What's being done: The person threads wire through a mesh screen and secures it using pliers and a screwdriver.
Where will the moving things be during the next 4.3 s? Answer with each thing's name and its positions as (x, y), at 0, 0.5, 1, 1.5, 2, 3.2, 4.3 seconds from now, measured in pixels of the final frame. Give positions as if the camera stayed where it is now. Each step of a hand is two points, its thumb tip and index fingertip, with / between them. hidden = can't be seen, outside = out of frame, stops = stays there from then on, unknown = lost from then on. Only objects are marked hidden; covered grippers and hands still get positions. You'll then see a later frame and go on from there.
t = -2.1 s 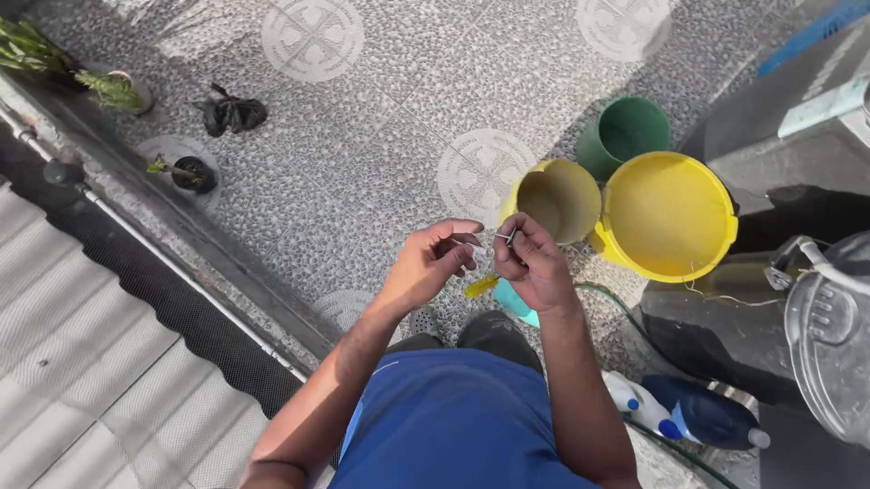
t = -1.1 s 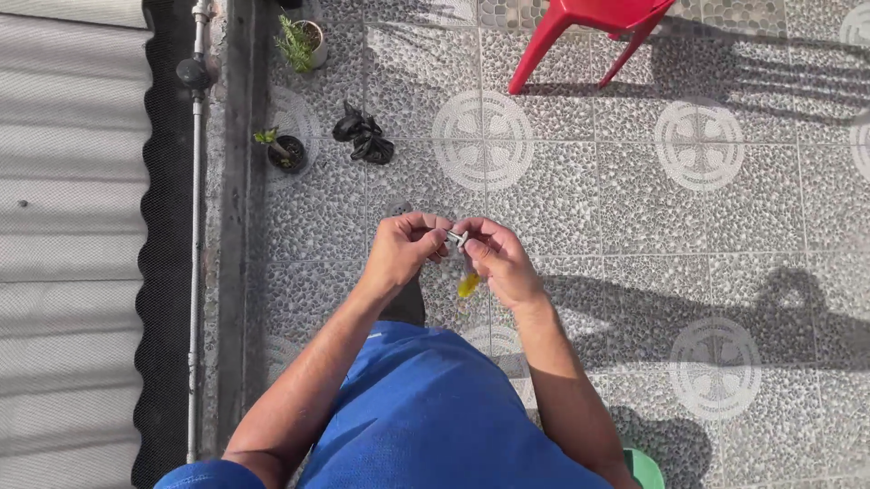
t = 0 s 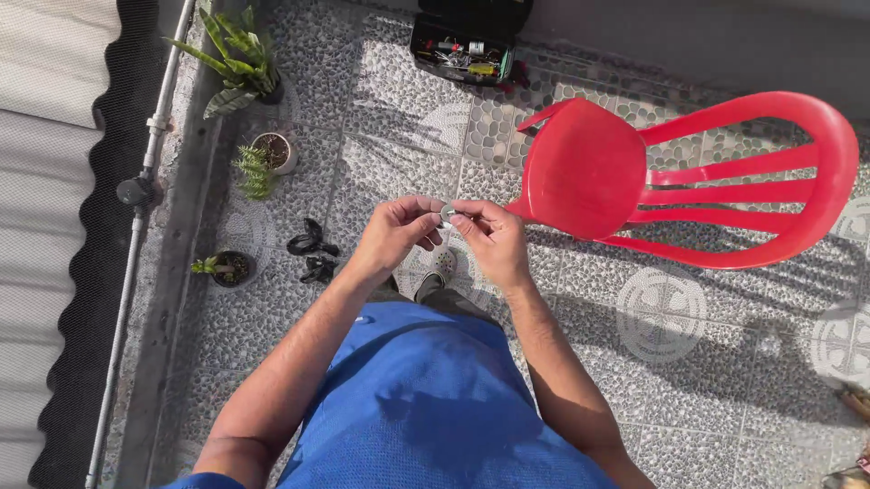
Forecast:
silver bolt: (447, 217) (444, 95) (421, 2) outside (461, 25) (410, 96) (366, 124)
flat metal washer: (446, 211) (441, 93) outside outside (435, 30) hidden hidden
left hand: (440, 219)/(445, 209) (437, 93)/(441, 93) outside outside (437, 29)/(440, 33) (399, 102)/(401, 104) (316, 152)/(315, 155)
right hand: (451, 215)/(451, 205) (446, 89)/(450, 83) (421, 7)/(429, 7) outside (464, 16)/(465, 18) (410, 93)/(409, 93) (364, 122)/(364, 123)

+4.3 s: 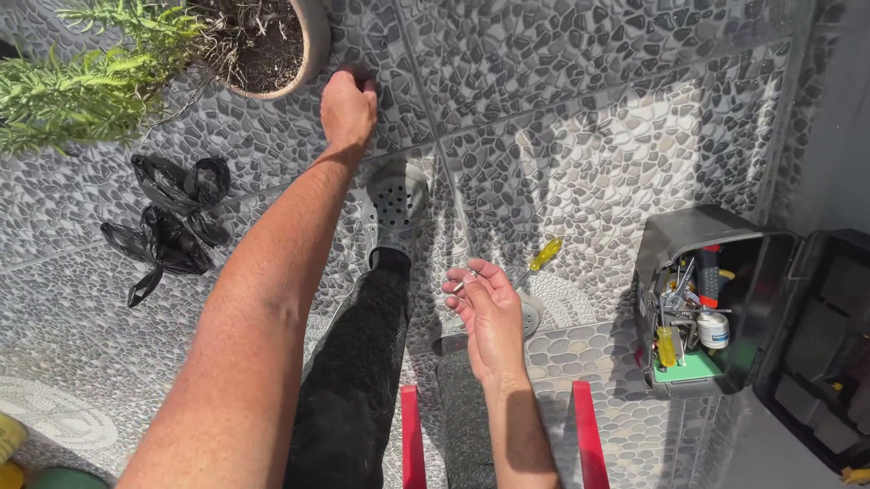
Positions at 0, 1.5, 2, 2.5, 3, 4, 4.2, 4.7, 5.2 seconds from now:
silver bolt: (464, 283) (461, 270) (539, 296) hidden hidden hidden hidden hidden hidden
small shiny washer: hidden hidden hidden hidden hidden (667, 292) (549, 281) (456, 212) (438, 169)
left hand: (372, 83)/(367, 79) (422, 62)/(409, 55) (513, 212)/(512, 212) (589, 264)/(597, 272) (571, 253)/(577, 258) (544, 219)/(538, 210) (505, 207)/(504, 199) (425, 173)/(427, 158) (360, 63)/(359, 81)
right hand: (465, 278)/(467, 265) (466, 266)/(466, 254) (548, 291)/(548, 282) (723, 292)/(711, 281) (665, 271)/(656, 274) (667, 290)/(668, 300) (552, 282)/(552, 290) (454, 209)/(465, 204) (438, 169)/(438, 164)

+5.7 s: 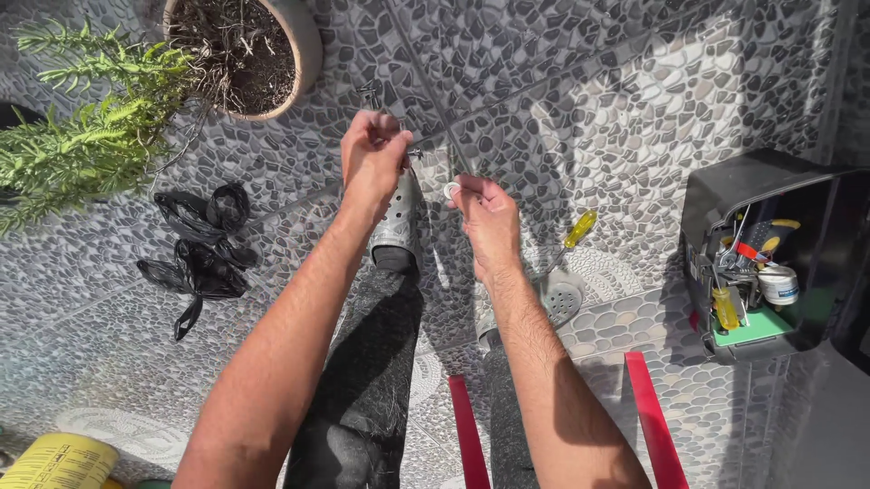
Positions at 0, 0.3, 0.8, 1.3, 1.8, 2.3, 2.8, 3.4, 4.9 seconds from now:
flat metal washer: hidden (470, 223) (544, 317) (567, 307) (554, 299) (486, 265) (420, 224) (392, 200) (449, 202)
small shiny washer: (451, 190) (481, 236) (553, 315) hidden hidden hidden hidden hidden hidden
left hand: (405, 132)/(396, 119) (469, 228)/(473, 216) (551, 328)/(546, 321) (574, 312)/(577, 304) (552, 302)/(553, 280) (477, 272)/(485, 257) (412, 230)/(420, 212) (381, 204)/(388, 184) (441, 210)/(446, 188)
right hand: (452, 190)/(457, 179) (484, 240)/(490, 218) (548, 321)/(558, 300) (560, 309)/(570, 288) (568, 304)/(566, 282) (469, 178)/(468, 169) (383, 117)/(384, 107) (375, 94)/(375, 88) (466, 181)/(455, 174)

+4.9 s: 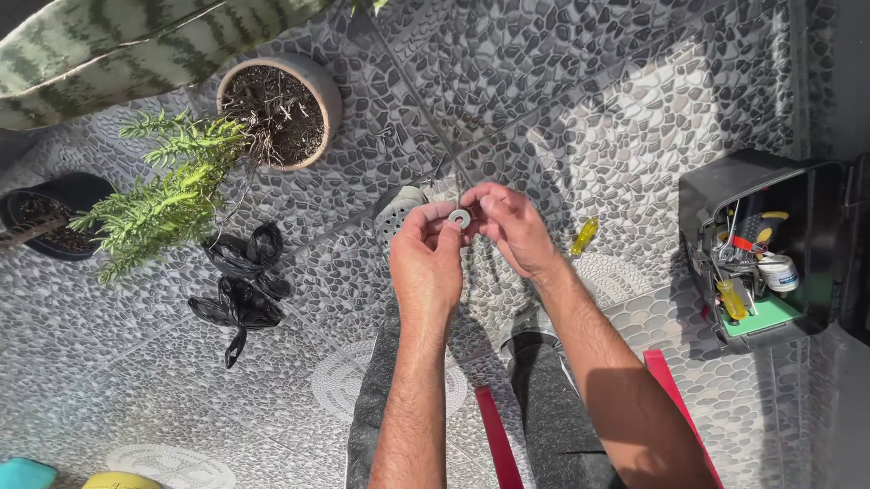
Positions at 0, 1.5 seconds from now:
flat metal washer: (459, 219) (544, 260)
left hand: (453, 226)/(456, 208) (554, 274)/(552, 255)
right hand: (473, 201)/(463, 195) (520, 201)/(525, 195)

